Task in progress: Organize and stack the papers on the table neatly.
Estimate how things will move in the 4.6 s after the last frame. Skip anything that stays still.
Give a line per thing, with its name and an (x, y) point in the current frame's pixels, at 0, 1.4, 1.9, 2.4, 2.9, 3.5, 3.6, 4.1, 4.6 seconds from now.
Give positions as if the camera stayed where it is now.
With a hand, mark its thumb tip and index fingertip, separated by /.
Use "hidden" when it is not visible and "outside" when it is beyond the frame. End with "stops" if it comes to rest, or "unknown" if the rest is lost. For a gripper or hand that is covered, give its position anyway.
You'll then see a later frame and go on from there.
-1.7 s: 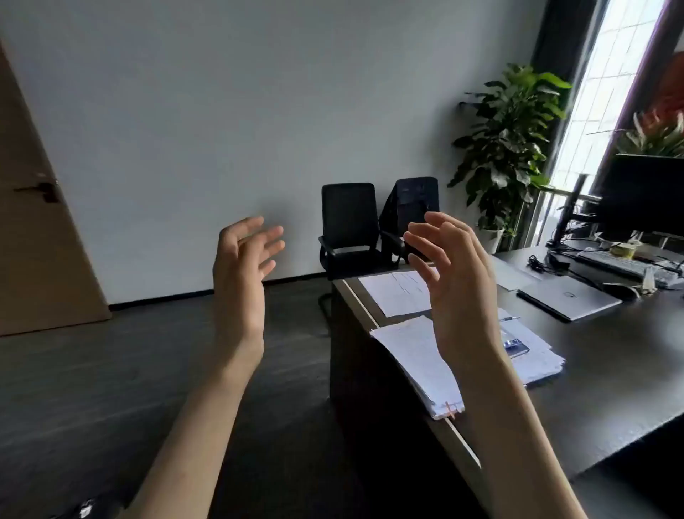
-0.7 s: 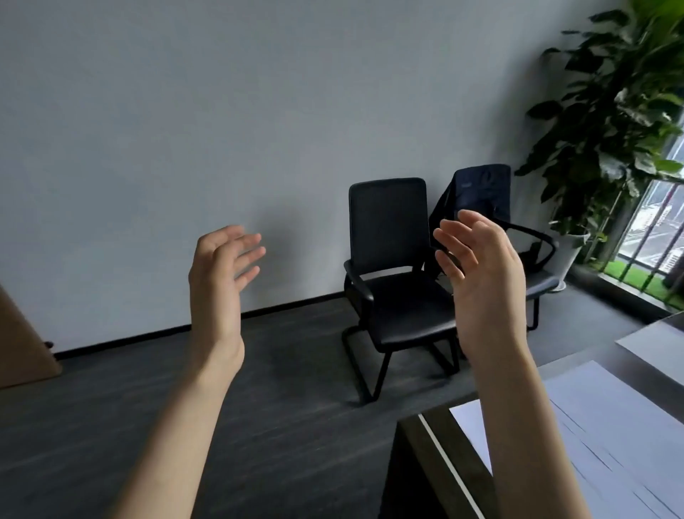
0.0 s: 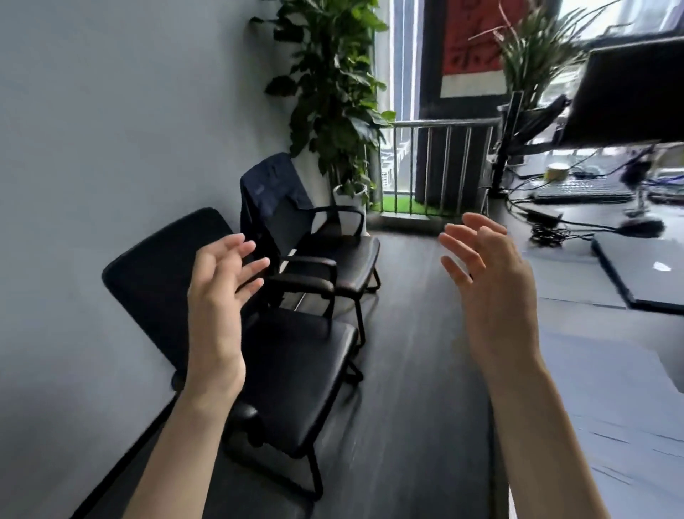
stack of printed white papers: (615, 423) (615, 423) (584, 414) (579, 411) (578, 407) (585, 386) (584, 379) (582, 386) (578, 400)
left hand: (234, 249)/(250, 234) (603, 256)/(617, 265) (586, 325)/(584, 327) (602, 357)/(608, 368) (600, 364)/(606, 376) (611, 398)/(614, 408) (626, 393)/(618, 408) (606, 376)/(595, 370) (595, 349)/(590, 350)
right hand: (476, 230)/(464, 214) outside outside (599, 456)/(634, 502) (596, 443)/(598, 448) (610, 407)/(608, 412) (610, 394)/(606, 400) (616, 412)/(612, 416) (612, 476)/(608, 472)

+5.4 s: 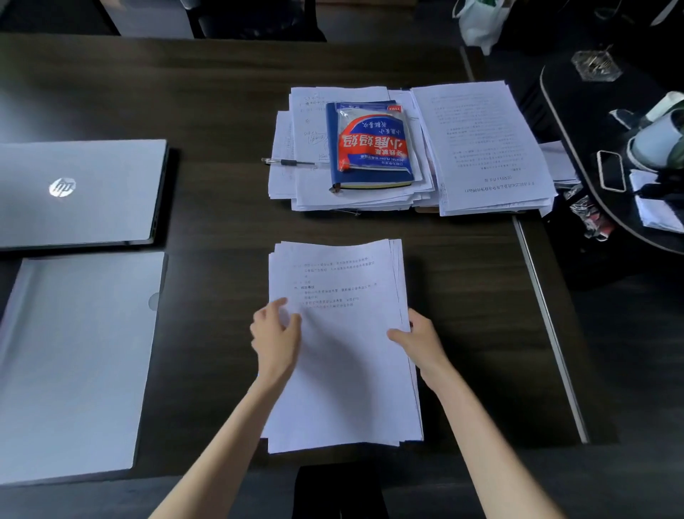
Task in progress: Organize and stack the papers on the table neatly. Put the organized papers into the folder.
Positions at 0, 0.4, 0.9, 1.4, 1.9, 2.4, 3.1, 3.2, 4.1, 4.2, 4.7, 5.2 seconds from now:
stack of printed white papers: (342, 342) (343, 300) (344, 287) (357, 280) (312, 295) (248, 325) (249, 345) (246, 344) (212, 361) (186, 361) (116, 355) (102, 354)
translucent plastic folder: (77, 363) (77, 363) (77, 363) (77, 363) (77, 363) (77, 363) (77, 363) (77, 363) (32, 371) (19, 369) (14, 369) (49, 364)
left hand: (293, 314)/(287, 300) (271, 290)/(282, 299) (264, 322)/(273, 320) (274, 320)/(285, 305) (219, 304)/(231, 329) (161, 357)/(110, 321) (154, 356)/(130, 314) (144, 353)/(132, 311) (72, 364)/(83, 351) (39, 364)/(58, 346) (36, 361)/(45, 334) (81, 357)/(90, 327)
right hand: (386, 334)/(382, 314) (399, 305)/(398, 289) (410, 308)/(413, 286) (404, 317)/(408, 292) (373, 305)/(359, 298) (293, 335)/(282, 321) (284, 369)/(276, 352) (281, 368)/(275, 351) (249, 374)/(239, 357) (227, 371)/(216, 354) (159, 355)/(155, 338) (151, 347)/(151, 336)

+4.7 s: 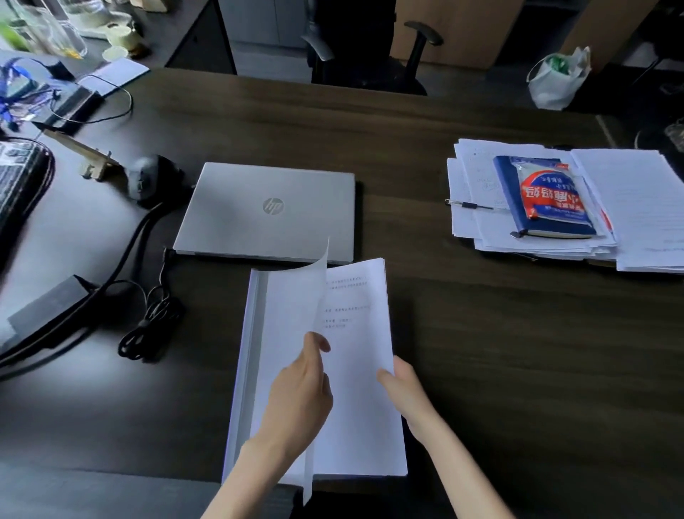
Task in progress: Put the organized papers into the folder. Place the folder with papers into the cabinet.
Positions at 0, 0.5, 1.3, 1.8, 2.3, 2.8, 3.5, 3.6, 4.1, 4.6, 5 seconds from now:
stack of printed white papers: (331, 367) (318, 365) (317, 369) (315, 372) (349, 358) outside outside outside outside outside outside
translucent plastic folder: (283, 369) (299, 368) (314, 371) (314, 374) (346, 359) outside hidden hidden outside outside outside
left hand: (316, 365)/(325, 340) (338, 366)/(346, 338) (367, 358)/(361, 329) (252, 364)/(256, 358) (287, 322)/(284, 334) (633, 300)/(618, 291) outside outside outside outside outside
right hand: (377, 372)/(364, 355) (368, 364)/(358, 353) (379, 355)/(371, 351) (374, 366)/(379, 349) (411, 352)/(424, 335) outside unknown

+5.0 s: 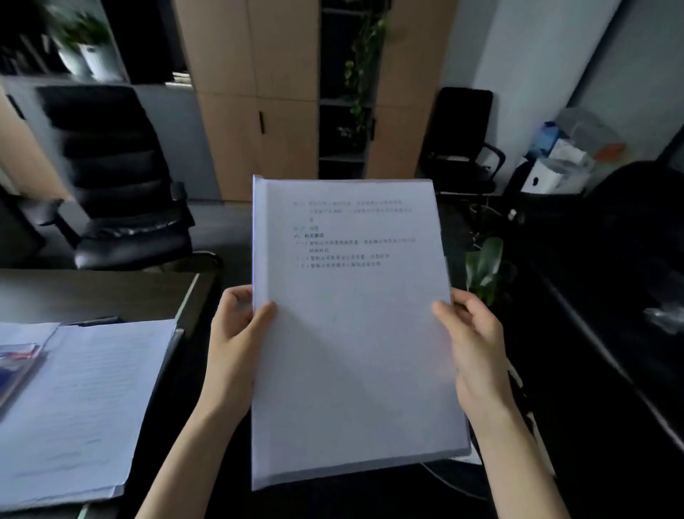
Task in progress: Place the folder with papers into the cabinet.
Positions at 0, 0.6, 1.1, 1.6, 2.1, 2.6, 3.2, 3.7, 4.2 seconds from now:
stack of printed white papers: (355, 323) (256, 175) (235, 121) (222, 90) (201, 67) (184, 56) (162, 54) (135, 51) (136, 54)
translucent plastic folder: (353, 326) (254, 176) (235, 123) (222, 91) (200, 68) (184, 57) (161, 54) (135, 52) (135, 54)
left hand: (272, 302)/(269, 296) (204, 162)/(202, 156) (197, 114)/(195, 109) (192, 85)/(191, 81) (175, 62)/(174, 58) (163, 53)/(162, 49) (141, 52)/(141, 49) (120, 46)/(121, 49) (130, 57)/(129, 57)
right hand: (432, 301)/(433, 291) (302, 165)/(300, 158) (268, 114)/(267, 107) (245, 84)/(244, 78) (220, 63)/(220, 58) (198, 52)/(198, 48) (174, 49)/(173, 46) (152, 51)/(150, 46) (150, 58)/(152, 56)

